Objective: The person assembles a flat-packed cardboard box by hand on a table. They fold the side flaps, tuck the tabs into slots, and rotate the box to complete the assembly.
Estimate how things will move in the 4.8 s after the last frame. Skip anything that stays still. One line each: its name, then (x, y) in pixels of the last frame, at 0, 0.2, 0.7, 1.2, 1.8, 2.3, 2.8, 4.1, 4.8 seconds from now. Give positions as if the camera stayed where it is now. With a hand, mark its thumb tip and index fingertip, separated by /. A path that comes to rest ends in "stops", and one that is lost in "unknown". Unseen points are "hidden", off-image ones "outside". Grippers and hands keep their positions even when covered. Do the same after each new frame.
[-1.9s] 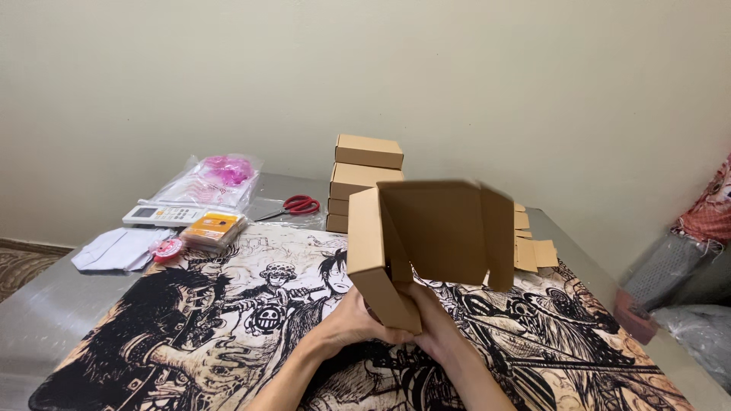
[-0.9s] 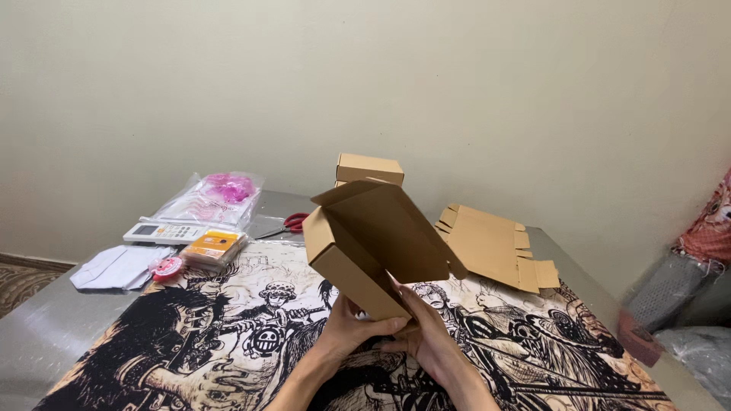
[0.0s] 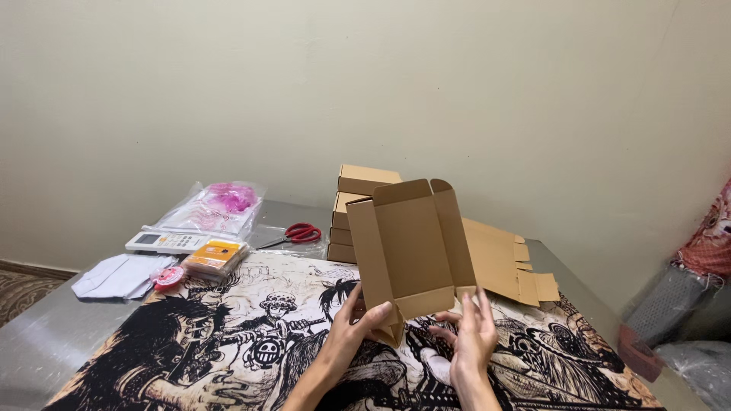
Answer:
brown cardboard mailer box with hinged lid: (402, 257) (401, 256) (379, 265) (372, 265) (373, 265) (386, 279) (393, 296) (395, 303) (393, 296)
left hand: (385, 312)/(386, 287) (369, 302)/(385, 306) (344, 285)/(365, 285) (316, 279)/(346, 279) (322, 284)/(339, 285) (332, 285)/(350, 294) (326, 281)/(337, 285) (332, 283)/(352, 280) (333, 281)/(346, 282)
right hand: (466, 303)/(484, 292) (473, 311)/(491, 290) (445, 308)/(459, 291) (440, 307)/(456, 284) (430, 307)/(450, 284) (457, 313)/(467, 290) (457, 319)/(482, 283) (478, 305)/(489, 294) (482, 296)/(445, 291)

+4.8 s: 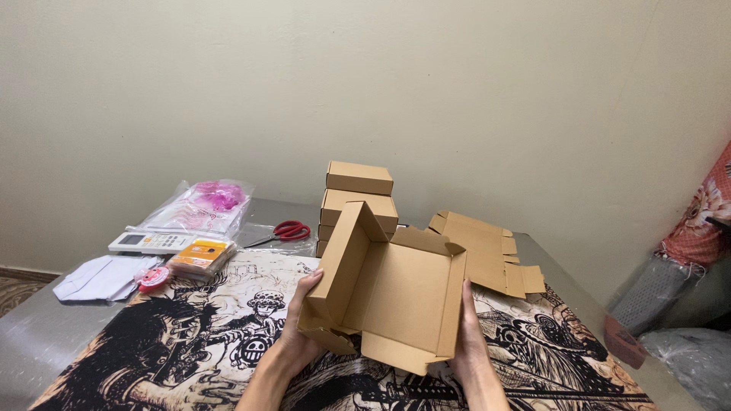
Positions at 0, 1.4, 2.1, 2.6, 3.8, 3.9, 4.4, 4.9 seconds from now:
brown cardboard mailer box with hinged lid: (382, 290) (383, 267) (376, 298) (370, 302) (355, 293) (355, 294) (324, 299) (334, 296)
left hand: (320, 277)/(334, 277) (318, 275)/(353, 279) (356, 308)/(340, 272) (337, 295)/(325, 264) (312, 271)/(297, 291) (315, 267)/(298, 286) (267, 282)/(246, 307) (291, 286)/(280, 296)
right hand: (469, 288)/(433, 284) (442, 300)/(445, 294) (432, 304)/(441, 285) (419, 313)/(429, 290) (416, 310)/(424, 299) (415, 310)/(422, 298) (389, 323)/(390, 310) (399, 313)/(403, 301)

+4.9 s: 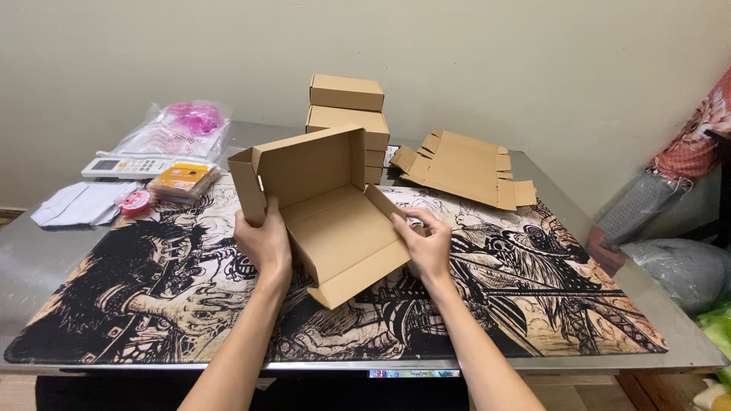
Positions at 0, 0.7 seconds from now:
brown cardboard mailer box with hinged lid: (322, 211) (349, 198)
left hand: (276, 203)/(267, 214) (287, 194)/(295, 212)
right hand: (390, 226)/(394, 214) (421, 215)/(427, 208)

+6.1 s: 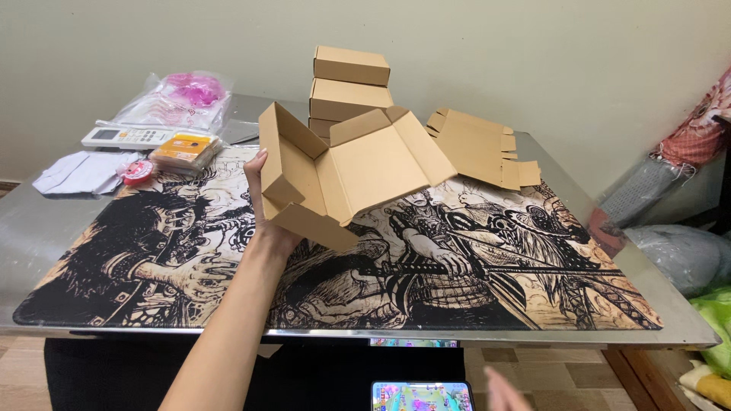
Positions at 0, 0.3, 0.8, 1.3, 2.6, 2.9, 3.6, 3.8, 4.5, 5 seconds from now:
brown cardboard mailer box with hinged lid: (337, 174) (337, 167) (352, 149) (344, 141) (358, 132) (355, 136) (350, 146) stops
left hand: (263, 157)/(289, 161) (263, 155)/(305, 147) (316, 166)/(336, 158) (348, 192)/(322, 159) (343, 174)/(325, 149) (307, 160)/(316, 166) (328, 199)/(326, 180) (324, 202)/(325, 189) (325, 195)/(326, 185) (325, 184)/(307, 158)

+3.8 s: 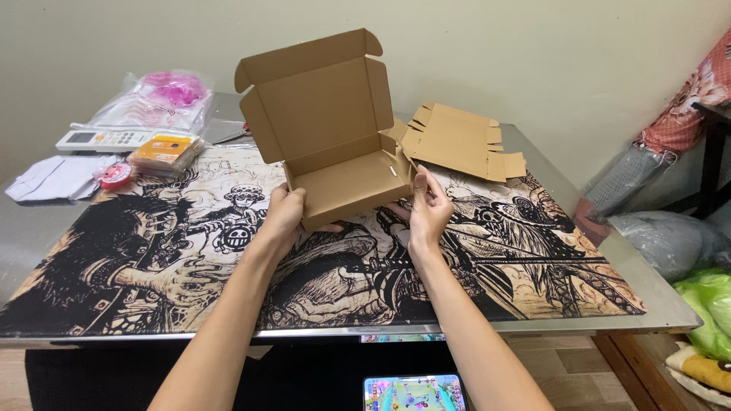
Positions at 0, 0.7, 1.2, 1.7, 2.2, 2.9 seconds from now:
brown cardboard mailer box with hinged lid: (329, 143) (336, 144) (333, 144) (342, 140) (336, 144) (344, 143)
left hand: (307, 200)/(308, 186) (308, 192)/(309, 183) (305, 181)/(287, 156) (302, 164)/(288, 150) (300, 194)/(286, 155) (319, 171)/(288, 147)
right hand: (426, 171)/(424, 165) (397, 185)/(414, 173) (384, 194)/(407, 167) (388, 191)/(411, 167) (387, 197)/(406, 166) (396, 182)/(407, 167)

